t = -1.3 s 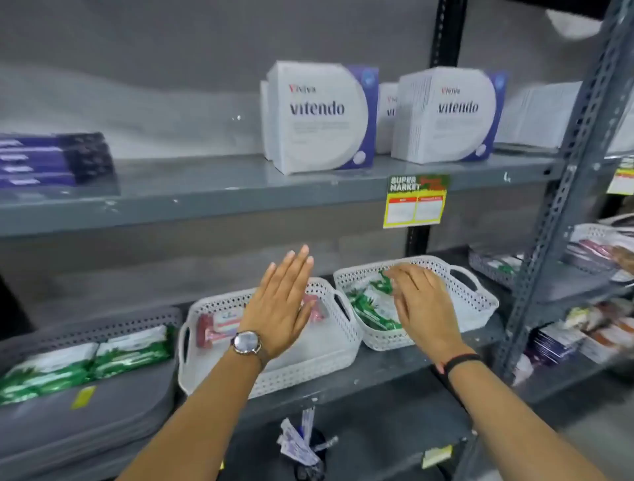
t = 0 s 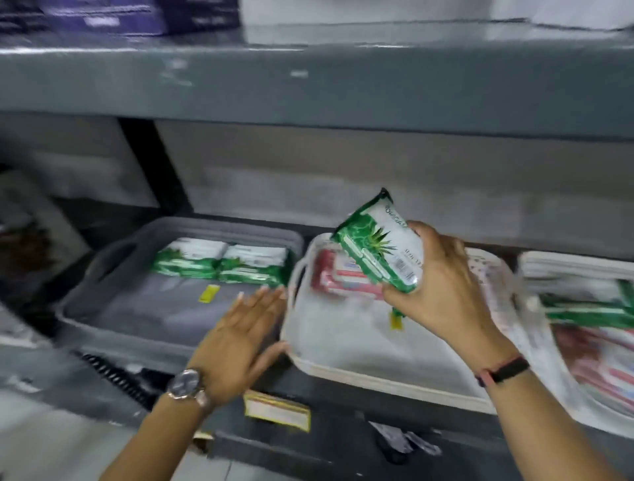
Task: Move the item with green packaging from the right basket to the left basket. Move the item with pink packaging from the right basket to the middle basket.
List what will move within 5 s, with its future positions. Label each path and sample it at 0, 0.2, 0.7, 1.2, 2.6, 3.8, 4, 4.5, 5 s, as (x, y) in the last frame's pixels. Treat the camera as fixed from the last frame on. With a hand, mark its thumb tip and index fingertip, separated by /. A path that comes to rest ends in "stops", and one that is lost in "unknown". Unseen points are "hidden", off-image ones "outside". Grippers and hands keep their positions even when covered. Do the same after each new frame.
green aloe wipes pack: (381, 246) (235, 251) (174, 279) (194, 284) stops
green aloe wipes pack: (586, 303) (586, 303) (586, 303) (586, 303) (377, 228) (247, 292) stops
pink Kara wipes pack: (596, 367) (596, 367) (596, 367) (596, 367) (596, 367) (614, 369) (621, 375) (545, 279) (379, 300)
left hand: (289, 330)/(281, 297) (156, 320)/(156, 300) (121, 321)/(134, 299) (392, 342)/(393, 305) (270, 316)/(265, 289) (387, 352)/(394, 312) (388, 357)/(379, 324) (356, 358)/(351, 336) (350, 354)/(347, 331)
right hand: (381, 287)/(405, 225) (247, 284)/(259, 228) (188, 300)/(186, 260) (490, 278)/(492, 251) (374, 261)/(397, 220) (594, 365)/(575, 317) (629, 412)/(614, 337) (542, 317)/(566, 266) (400, 304)/(396, 265)

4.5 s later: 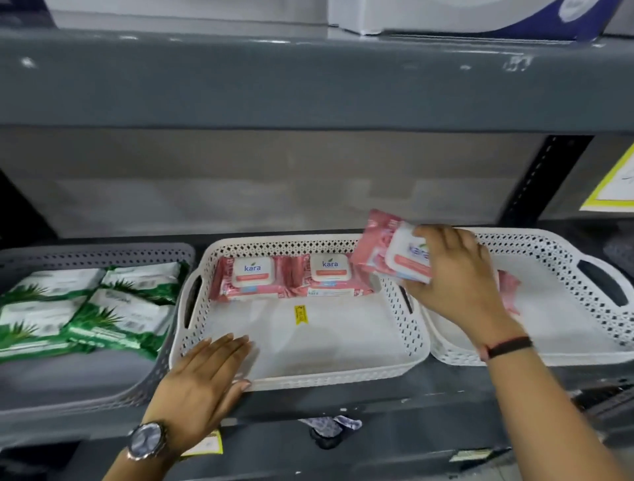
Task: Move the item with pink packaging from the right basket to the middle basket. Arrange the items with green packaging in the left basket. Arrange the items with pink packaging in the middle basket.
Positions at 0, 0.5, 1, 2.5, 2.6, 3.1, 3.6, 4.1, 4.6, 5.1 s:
green aloe wipes pack: (36, 328) (36, 328) (36, 328) (31, 327) (43, 325) (36, 334) (14, 333) (31, 334) (24, 335) (24, 335)
green aloe wipes pack: (121, 321) (121, 321) (121, 321) (101, 318) (106, 317) (113, 328) (95, 329) (122, 328) (118, 330) (118, 330)
pink Kara wipes pack: (406, 252) (278, 298) stops
pink Kara wipes pack: (500, 288) (500, 288) (468, 280) (324, 299) (324, 299) (324, 299) (324, 299) (324, 299) (324, 299) (341, 297)
left hand: (252, 363)/(250, 341) (246, 361)/(246, 338) (248, 360)/(246, 333) (55, 333)/(58, 280) (51, 349)/(66, 284) (22, 356)/(60, 294) (39, 289)/(60, 262) (73, 291)/(71, 266) (210, 279)/(214, 235) (281, 316)/(289, 265)
right hand: (409, 284)/(420, 238) (297, 298)/(289, 261) (450, 291)/(462, 251) (92, 333)/(116, 273) (94, 344)/(118, 281) (110, 354)/(116, 297) (79, 284)/(113, 257) (97, 293)/(123, 268) (279, 258)/(277, 229) (341, 322)/(340, 267)

